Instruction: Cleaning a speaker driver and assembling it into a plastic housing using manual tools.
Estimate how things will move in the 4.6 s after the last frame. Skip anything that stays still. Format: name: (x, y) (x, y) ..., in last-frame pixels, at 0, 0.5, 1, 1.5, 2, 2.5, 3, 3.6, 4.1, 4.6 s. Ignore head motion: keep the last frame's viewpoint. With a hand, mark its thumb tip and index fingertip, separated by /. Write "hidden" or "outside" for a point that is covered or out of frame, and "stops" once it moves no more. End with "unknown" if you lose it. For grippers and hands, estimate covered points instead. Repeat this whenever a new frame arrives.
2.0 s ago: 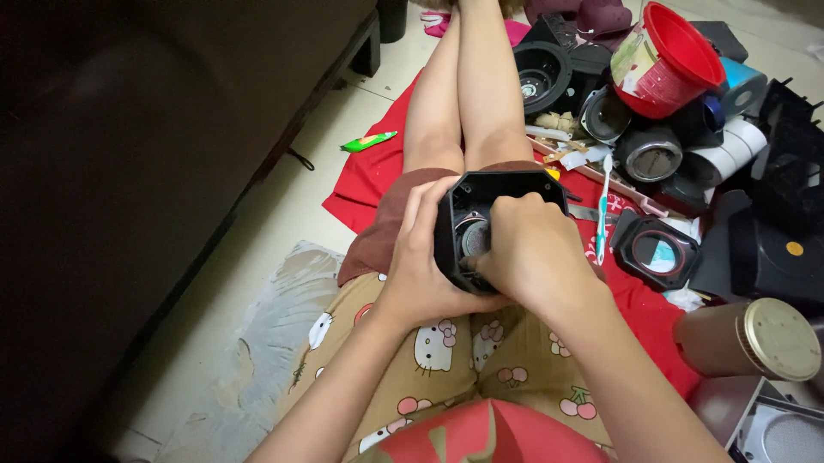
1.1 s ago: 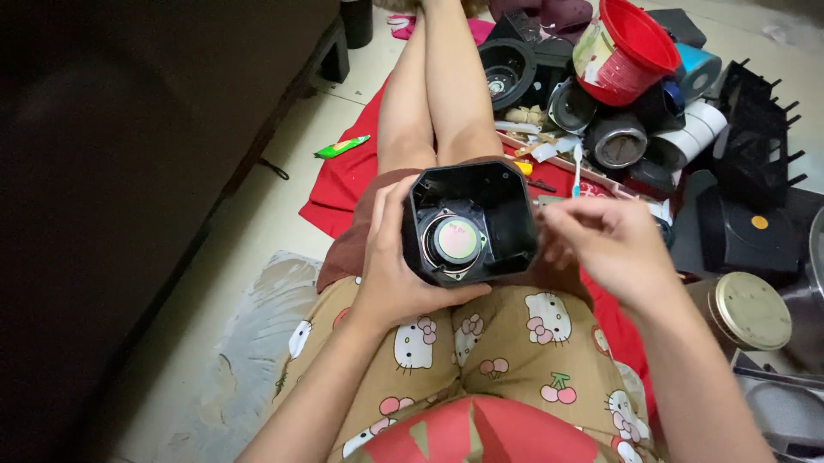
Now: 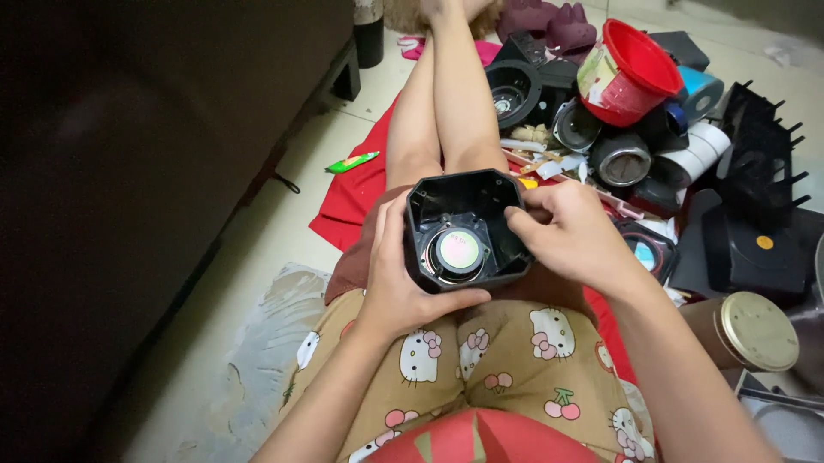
black plastic speaker housing: (469, 231) (475, 239) (471, 240) (460, 238) (445, 236) (442, 235) (441, 237) (442, 237) (461, 238) (466, 239)
right hand: (516, 219)/(528, 235) (523, 217)/(523, 210) (525, 217)/(521, 208) (478, 267)/(467, 223) (471, 276)/(464, 246) (472, 274)/(466, 247) (470, 274)/(468, 247) (472, 277)/(468, 248) (485, 240)/(471, 213) (531, 228)/(497, 220)

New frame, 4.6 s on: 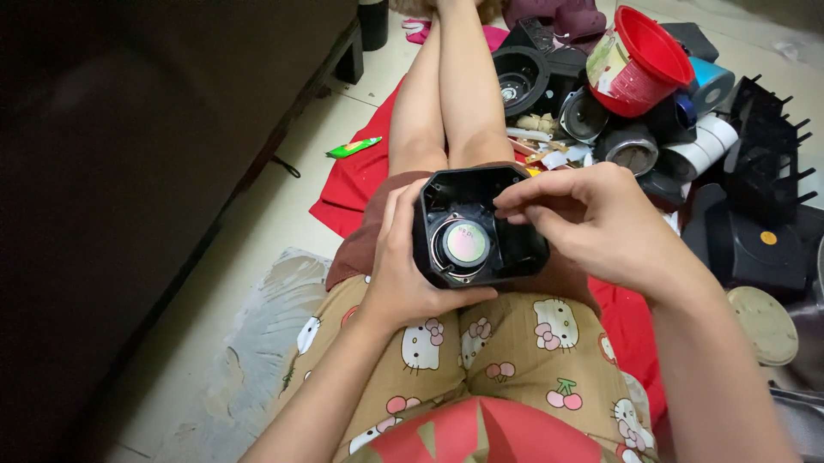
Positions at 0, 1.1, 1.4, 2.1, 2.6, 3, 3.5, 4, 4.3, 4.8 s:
black plastic speaker housing: (479, 226) (486, 230) (489, 225) (727, 278) (683, 304) (629, 299) stops
small round speaker driver: (465, 244) (465, 246) (465, 241) (668, 279) (626, 306) (612, 305) stops
yellow sandpaper scrap: hidden hidden hidden (501, 241) (501, 241) (501, 241) (481, 232) (496, 213) hidden hidden
left hand: (491, 292)/(439, 181) (491, 295)/(441, 180) (496, 300)/(424, 169) (461, 260)/(458, 221) (470, 262)/(468, 228) (480, 248)/(477, 226) (470, 234)/(463, 235) (454, 223)/(458, 225) (454, 230)/(453, 229) (447, 243)/(447, 243)
right hand: (542, 218)/(507, 209) (523, 233)/(535, 251) (536, 223)/(533, 235) (742, 293)/(764, 290) (683, 317)/(683, 330) (681, 312)/(684, 324) (483, 248)/(487, 235) (516, 213)/(508, 228) (546, 208)/(585, 181) (614, 94)/(644, 69)

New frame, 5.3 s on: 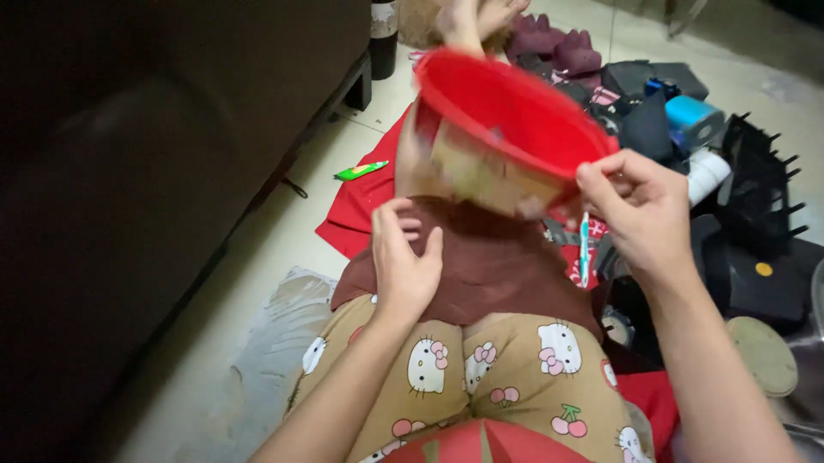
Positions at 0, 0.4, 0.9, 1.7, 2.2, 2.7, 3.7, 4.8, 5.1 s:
red oval plastic tub: (509, 139) (513, 211) (498, 221) (498, 221) (498, 221) (497, 221) stops
left hand: (434, 236)/(410, 203) (486, 278)/(414, 176) (489, 274)/(398, 174) (477, 273)/(399, 179) stops
right hand: (587, 177)/(587, 182) (597, 251)/(595, 251) (574, 239)/(579, 219) (474, 262)/(465, 259) (468, 268)/(464, 264) (498, 236)/(492, 230) (468, 239)/(459, 235) (471, 239)/(470, 238) (485, 225)/(475, 231)

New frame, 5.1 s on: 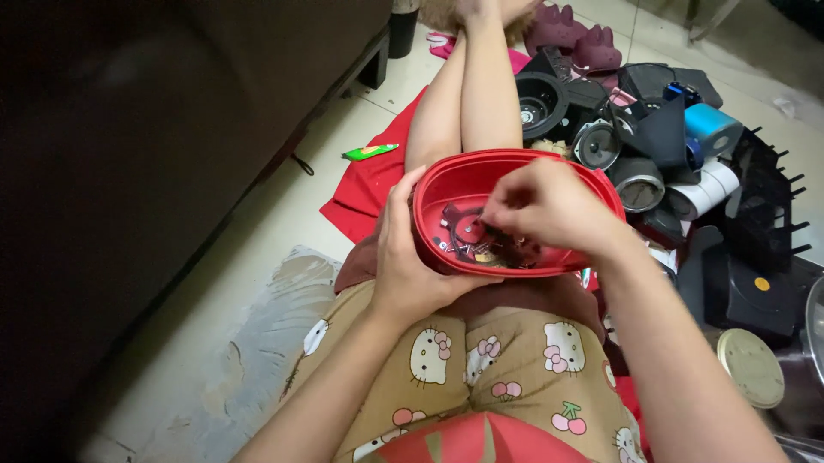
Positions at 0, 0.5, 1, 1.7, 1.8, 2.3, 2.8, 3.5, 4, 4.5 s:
red oval plastic tub: (518, 213) (521, 218) (520, 219) (518, 218) (520, 218) (520, 221) (521, 220) (522, 221) (526, 224) (540, 229)
left hand: (502, 265)/(426, 168) (507, 274)/(434, 174) (504, 271)/(430, 174) (504, 273)/(431, 173) (504, 271)/(431, 172) (503, 274)/(434, 176) (505, 274)/(433, 175) (503, 273)/(433, 174) (507, 276)/(437, 178) (520, 284)/(453, 180)
right hand: (504, 220)/(492, 226) (585, 172)/(576, 185) (545, 228)/(536, 236) (539, 262)/(540, 254) (535, 259)/(541, 253) (567, 216)/(570, 215) (542, 231)/(536, 231) (540, 240)/(533, 242) (564, 215)/(557, 219) (671, 213)/(646, 201)

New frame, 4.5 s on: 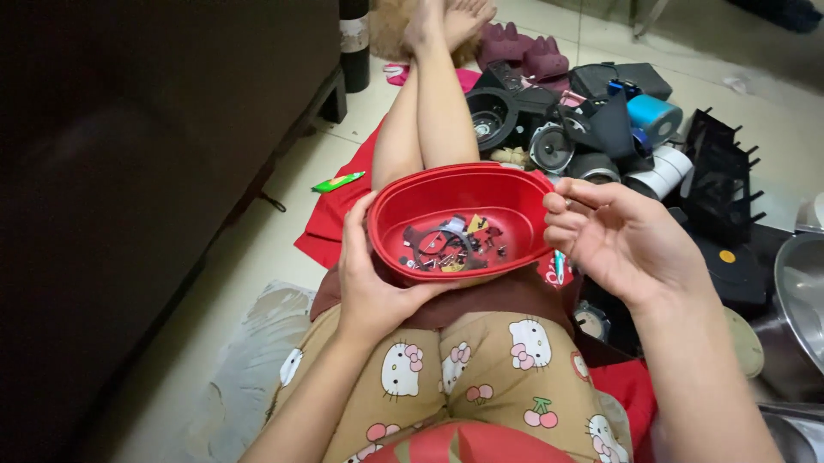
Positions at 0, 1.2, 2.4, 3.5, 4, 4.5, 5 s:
red oval plastic tub: (466, 223) (612, 94) (607, 109) stops
left hand: (459, 276)/(381, 190) (442, 285)/(410, 228) (433, 241)/(465, 238) (424, 225)/(448, 228) (447, 213)/(463, 227) stops
right hand: (587, 190)/(564, 183) (624, 130)/(615, 121) (447, 221)/(442, 245) (432, 242)/(430, 242) (445, 233)/(456, 227) stops

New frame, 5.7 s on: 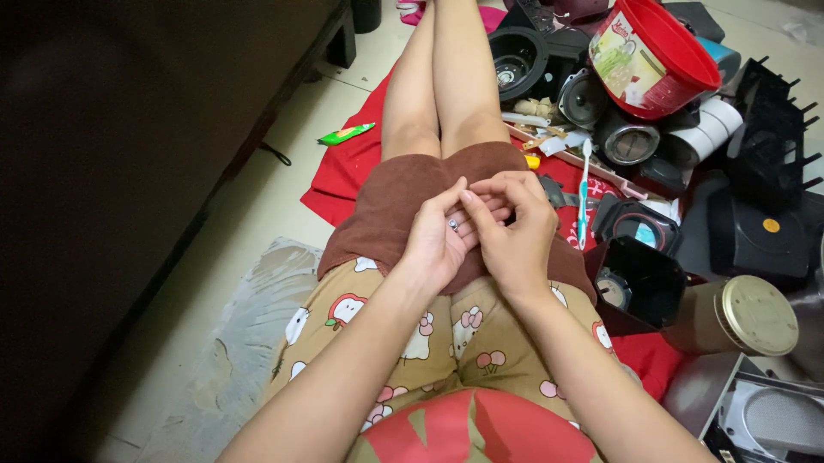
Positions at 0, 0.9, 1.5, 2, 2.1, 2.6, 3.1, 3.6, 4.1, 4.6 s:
right hand: (463, 195)/(473, 188) (468, 198)/(475, 189) (470, 196)/(479, 185) (470, 197)/(477, 188) (469, 197)/(475, 189) (471, 197)/(477, 188) (469, 199)/(474, 187) (455, 237)/(468, 180) (518, 169)/(513, 160) (524, 151)/(521, 145)

